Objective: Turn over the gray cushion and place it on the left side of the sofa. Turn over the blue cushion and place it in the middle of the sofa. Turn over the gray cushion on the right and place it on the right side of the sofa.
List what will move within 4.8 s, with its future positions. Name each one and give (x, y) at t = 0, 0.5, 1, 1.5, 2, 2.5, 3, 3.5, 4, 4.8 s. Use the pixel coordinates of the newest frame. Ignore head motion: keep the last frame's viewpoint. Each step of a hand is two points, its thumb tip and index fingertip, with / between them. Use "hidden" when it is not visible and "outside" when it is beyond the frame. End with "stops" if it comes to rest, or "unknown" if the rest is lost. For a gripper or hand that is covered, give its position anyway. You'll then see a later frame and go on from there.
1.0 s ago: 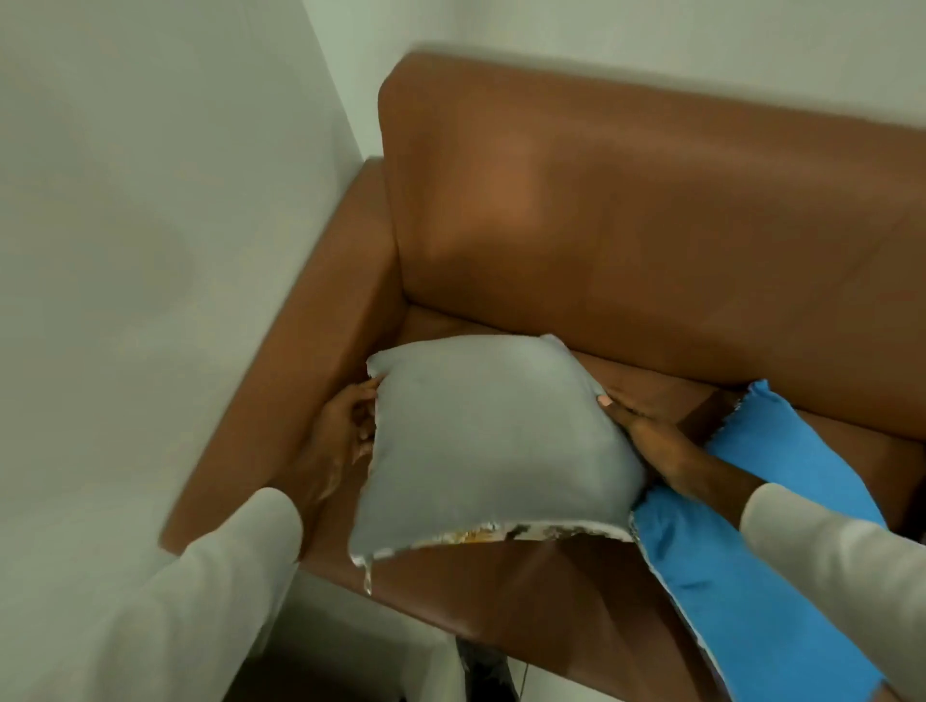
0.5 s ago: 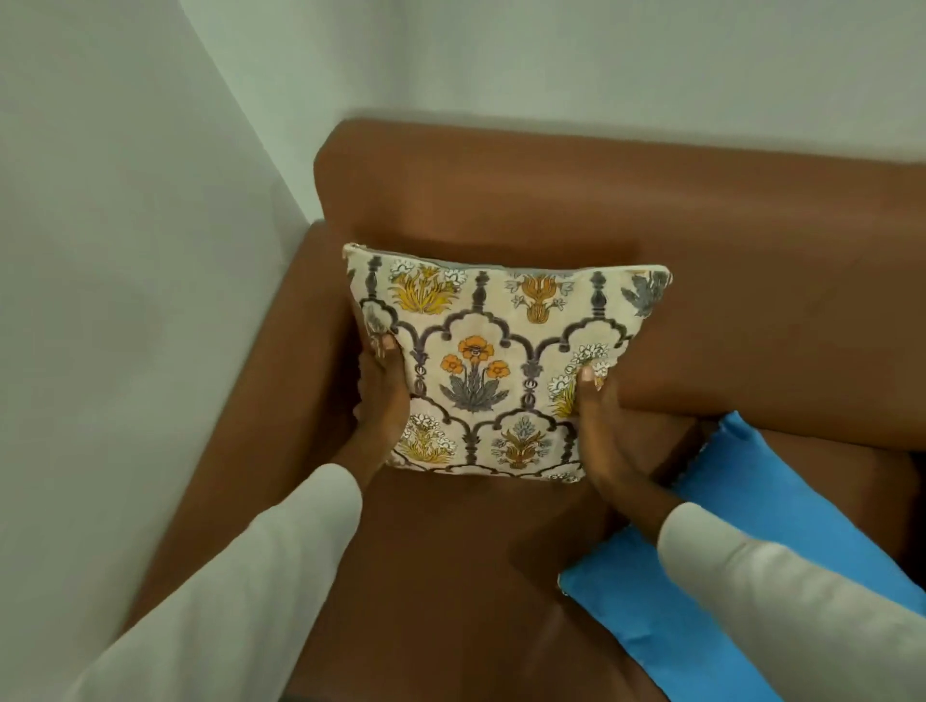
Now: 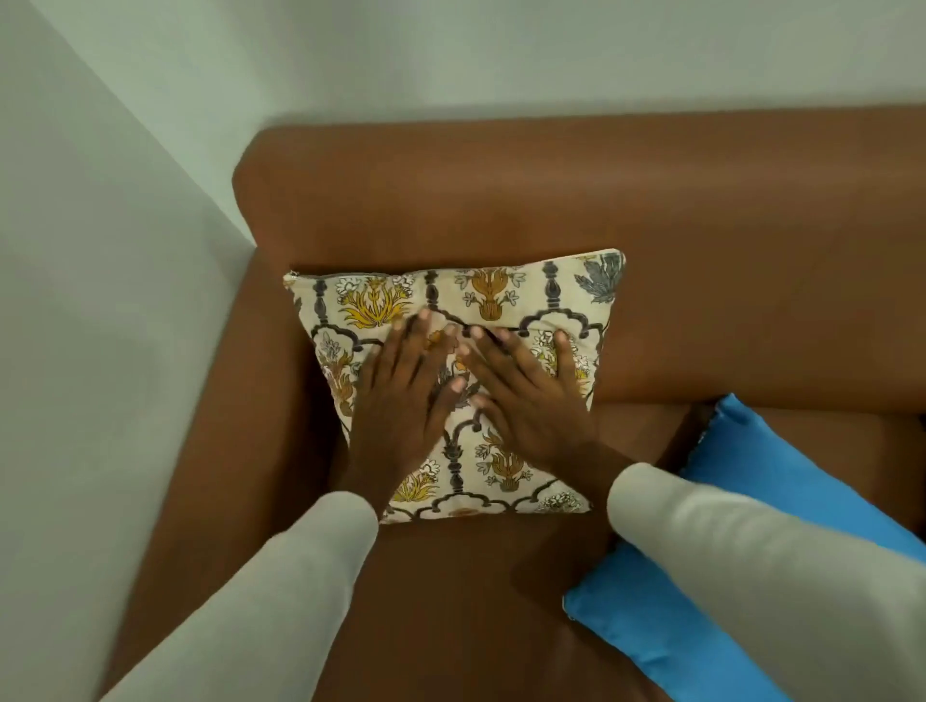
gray-backed cream floral cushion: (457, 388) (460, 387) (483, 400) stops
blue cushion with fan pattern: (752, 564) (752, 564) (793, 631) (861, 472) (780, 401) (773, 407) stops
left hand: (455, 379)/(443, 323) (539, 337)/(506, 278) (730, 545)/(654, 503) (694, 351)/(731, 400) (796, 425)/(818, 363) (874, 348)/(830, 292) outside outside outside outside
right hand: (480, 397)/(473, 345) (684, 421)/(713, 390) outside outside (826, 409)/(850, 351) outside outside outside outside outside

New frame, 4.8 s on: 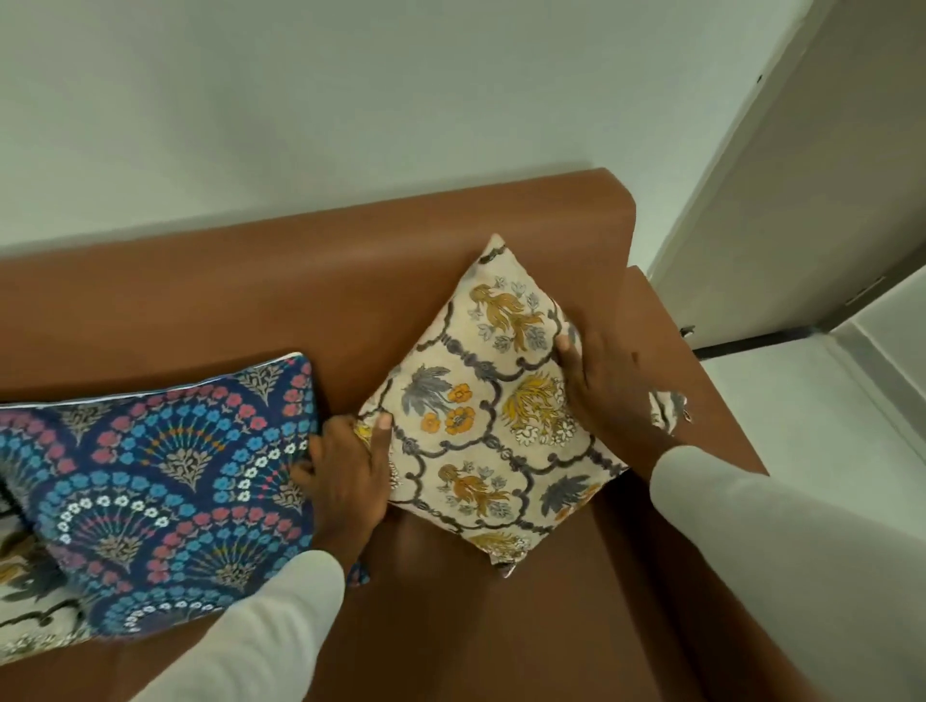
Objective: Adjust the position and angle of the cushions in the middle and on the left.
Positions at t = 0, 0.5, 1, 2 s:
gray-backed cream floral cushion: (29, 593) (29, 593) (29, 593) outside
blue cushion with fan pattern: (176, 495) (182, 498) (142, 480) (26, 510)
left hand: (384, 413)/(360, 432) (58, 436)/(42, 414) outside outside
right hand: (563, 332)/(568, 327) (240, 567)/(285, 512) (251, 447)/(310, 458) outside

